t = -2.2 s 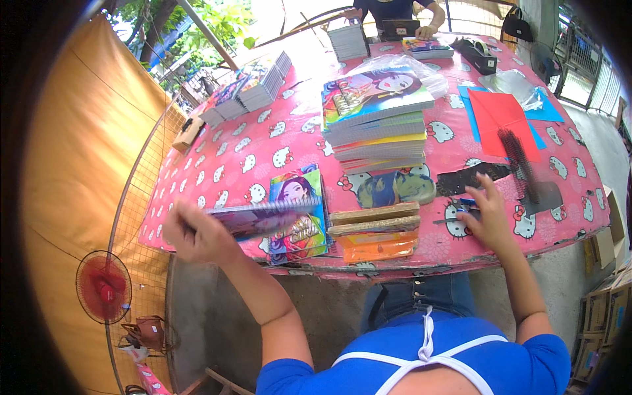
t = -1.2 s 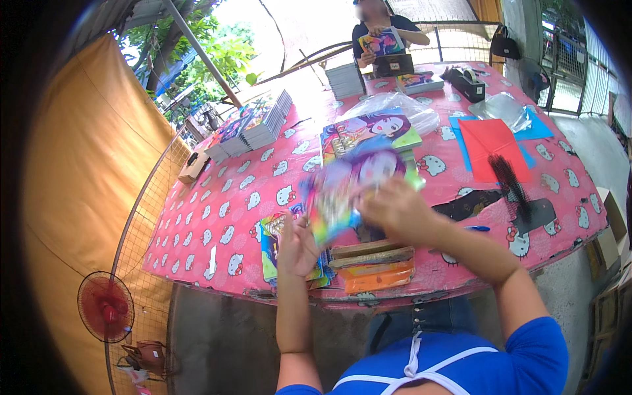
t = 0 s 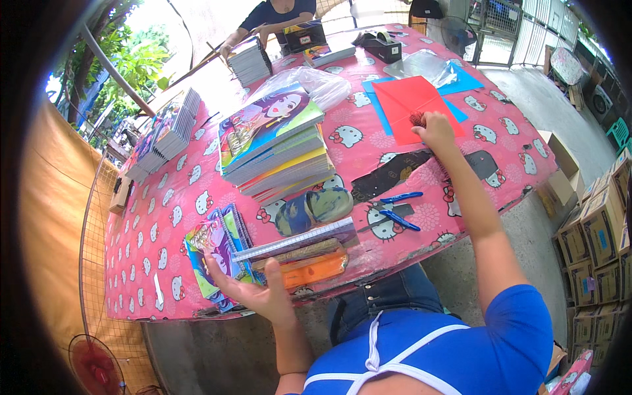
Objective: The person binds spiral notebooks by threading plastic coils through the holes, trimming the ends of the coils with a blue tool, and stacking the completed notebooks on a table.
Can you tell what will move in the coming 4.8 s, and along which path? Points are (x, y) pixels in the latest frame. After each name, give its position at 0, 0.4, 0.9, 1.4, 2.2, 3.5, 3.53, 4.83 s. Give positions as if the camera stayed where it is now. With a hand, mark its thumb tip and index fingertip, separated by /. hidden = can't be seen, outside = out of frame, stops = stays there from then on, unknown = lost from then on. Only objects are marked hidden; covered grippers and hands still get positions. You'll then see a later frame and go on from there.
blue camouflage slipper: (314, 210) (314, 210) (314, 210) (314, 210) (314, 210) (385, 189) (363, 196) (292, 196)
black spiral coil: hidden (422, 128) (378, 210) (381, 214) (376, 213) (397, 222) (417, 224) (325, 233)
left hand: (269, 260)/(213, 256) (337, 246)/(309, 214) (337, 235)/(325, 230) (345, 239)/(330, 233) (344, 237)/(327, 232) (337, 243)/(315, 236) (336, 243)/(312, 235) (257, 258)/(248, 247)
right hand: (413, 130)/(423, 125) (411, 135)/(411, 130) (376, 222)/(366, 210) (372, 226)/(358, 218) (361, 228)/(357, 212) (360, 207)/(349, 191) (356, 204)/(346, 188) (312, 216)/(290, 200)

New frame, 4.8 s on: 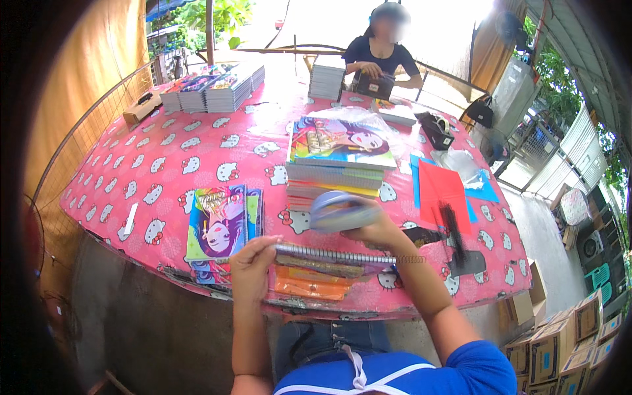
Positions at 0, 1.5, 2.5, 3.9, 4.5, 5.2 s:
colorful Glam Girl notebook: (334, 258) (306, 243) (217, 219) (228, 222) stops
colorful Glam Girl notebook: (340, 142) (340, 142) (340, 142) (327, 255) (344, 252) (332, 250)
blue camouflage slipper: (344, 212) (363, 226) stops
blue-handled cutters: hidden (370, 296) (401, 265) (420, 264) stops
black spiral coil: (351, 257) (345, 244) (242, 221) hidden hidden hidden
left hand: (276, 248)/(272, 234) (335, 285)/(336, 277) (177, 240)/(173, 247) (297, 252)/(258, 216) (327, 264)/(287, 226) (369, 263)/(366, 250)
right hand: (344, 238)/(333, 215) (365, 312)/(365, 285) (391, 268)/(399, 254) (354, 288)/(363, 259) (430, 231)/(438, 226) (435, 222)/(442, 218)

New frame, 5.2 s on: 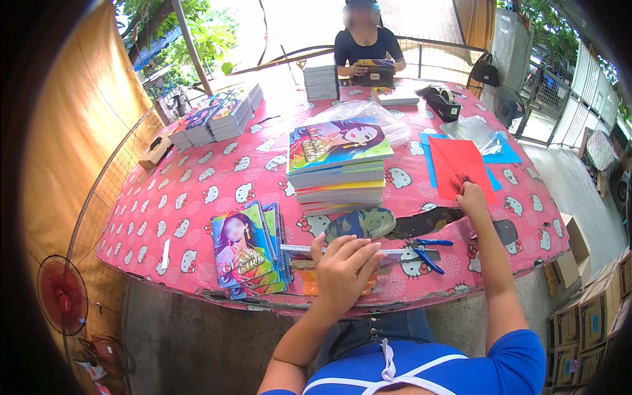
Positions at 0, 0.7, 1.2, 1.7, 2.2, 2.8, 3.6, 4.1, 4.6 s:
blue camouflage slipper: (359, 225) (359, 225) (359, 225) (359, 225) (359, 225) (359, 225) (352, 224) (399, 229) (367, 224)
black spiral coil: (462, 186) (414, 252) (412, 252) (407, 249) (402, 251) (399, 250) (411, 253) (427, 256) (383, 249)
left hand: (380, 257)/(375, 245) (391, 260)/(375, 255) (390, 260)/(377, 256) (387, 253)/(375, 244) (378, 257)/(371, 252) (377, 259)/(371, 253) (366, 264)/(352, 251) (366, 261)/(352, 252) (344, 256)/(329, 246)
right hand: (456, 198)/(462, 192) (401, 248)/(402, 244) (401, 261)/(402, 252) (405, 250)/(400, 238) (396, 254)/(400, 242) (388, 259)/(397, 244) (380, 230)/(382, 221) (401, 236)/(396, 214) (385, 232)/(377, 211)

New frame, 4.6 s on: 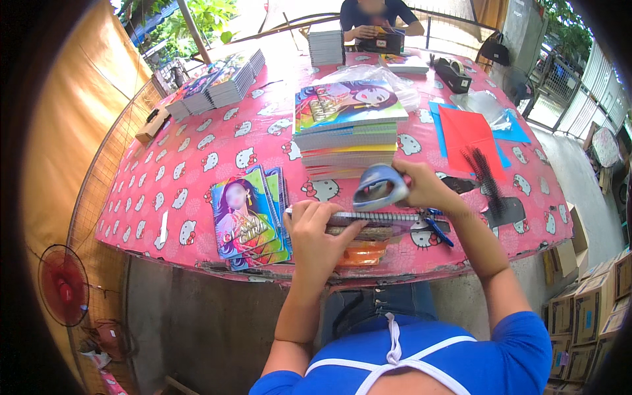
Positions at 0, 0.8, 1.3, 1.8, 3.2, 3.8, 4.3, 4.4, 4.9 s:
colorful Glam Girl notebook: (350, 217) (352, 220) (353, 221) (308, 191) (309, 195) (248, 209) (255, 209) stops
colorful Glam Girl notebook: (348, 104) (348, 104) (348, 104) (348, 104) (348, 104) (348, 104) (347, 108) (333, 163) (361, 208)
blue camouflage slipper: (381, 188) (347, 176) (343, 181) (367, 190) stops
blue-handled cutters: (436, 226) (436, 226) (436, 226) (433, 221) (423, 217) (471, 216) stops
black spiral coil: (395, 216) (370, 214) (364, 216) (345, 194) (295, 198) (270, 209) hidden hidden hidden
left hand: (354, 223)/(338, 211) (297, 217)/(288, 203) (293, 214)/(290, 206) (324, 275)/(310, 274) (262, 236)/(251, 239) (252, 204)/(236, 182) (241, 200)/(247, 183) (260, 189)/(280, 177) (314, 214)/(280, 178)
right hand: (396, 199)/(388, 176) (365, 197)/(352, 173) (372, 197)/(368, 185) (430, 237)/(440, 212) (416, 244)/(417, 224) (424, 218)/(439, 199) (350, 136)/(343, 121) (351, 197)/(339, 186) (398, 226)/(400, 211)

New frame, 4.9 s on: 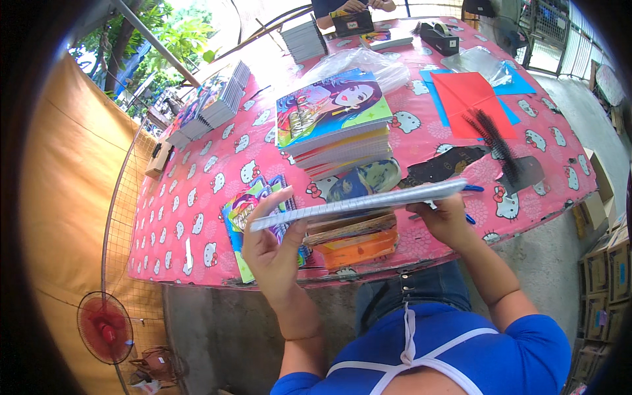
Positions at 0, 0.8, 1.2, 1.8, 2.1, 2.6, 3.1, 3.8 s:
colorful Glam Girl notebook: (357, 205) (355, 213) (350, 218) (351, 217) (355, 231) (350, 224) (349, 222) (351, 218)
black spiral coil: hidden (482, 123) (449, 183) (427, 203) (424, 222) (421, 214) (412, 210) (420, 203)
left hand: (307, 223)/(269, 194) (356, 230)/(298, 209) (396, 217)/(384, 190) (396, 217)/(390, 206) (395, 239)/(393, 228) (403, 225)/(391, 210) (394, 219)/(386, 207) (397, 213)/(384, 200)
right hand: (408, 213)/(406, 197) (478, 132)/(482, 123) (446, 190)/(438, 177) (423, 212)/(413, 197) (425, 230)/(413, 217) (424, 227)/(418, 209) (414, 213)/(418, 202) (422, 209)/(416, 193)

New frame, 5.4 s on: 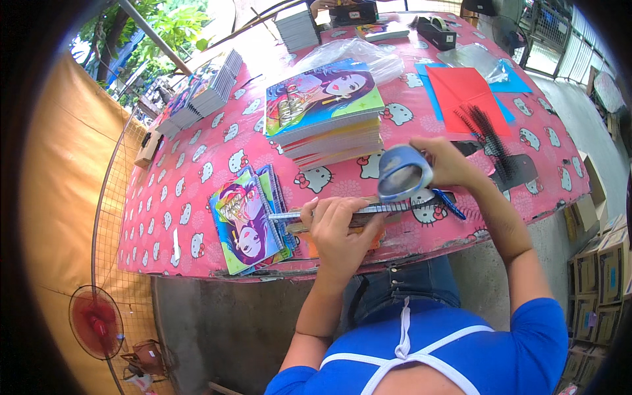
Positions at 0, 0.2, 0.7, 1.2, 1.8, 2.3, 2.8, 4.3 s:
colorful Glam Girl notebook: (341, 212) (340, 214) (341, 211) (343, 208) (342, 207) (311, 207) (325, 208) (226, 225)
colorful Glam Girl notebook: (321, 98) (321, 98) (321, 98) (321, 98) (321, 98) (321, 98) (321, 98) (350, 219)
blue camouflage slipper: (404, 173) (389, 173) (359, 169) (324, 170) (331, 180) (379, 173) stops
blue-handled cutters: (447, 202) (447, 202) (447, 202) (447, 202) (447, 202) (439, 195) (391, 258) (459, 190)
black spiral coil: (430, 202) (424, 205) (393, 199) (366, 199) (351, 201) (358, 205) (367, 206) (253, 211)
left hand: (381, 217)/(366, 202) (370, 217)/(347, 191) (334, 215)/(317, 204) (315, 217)/(287, 203) (289, 216)/(272, 202) (349, 258)/(341, 252) (357, 244)/(354, 242) (292, 244)/(279, 222)
right hand: (412, 181)/(409, 162) (398, 173)/(394, 154) (375, 178)/(362, 154) (358, 183)/(339, 163) (365, 181)/(355, 164) (440, 201)/(445, 179) (390, 269)/(383, 244) (399, 220)/(399, 196)

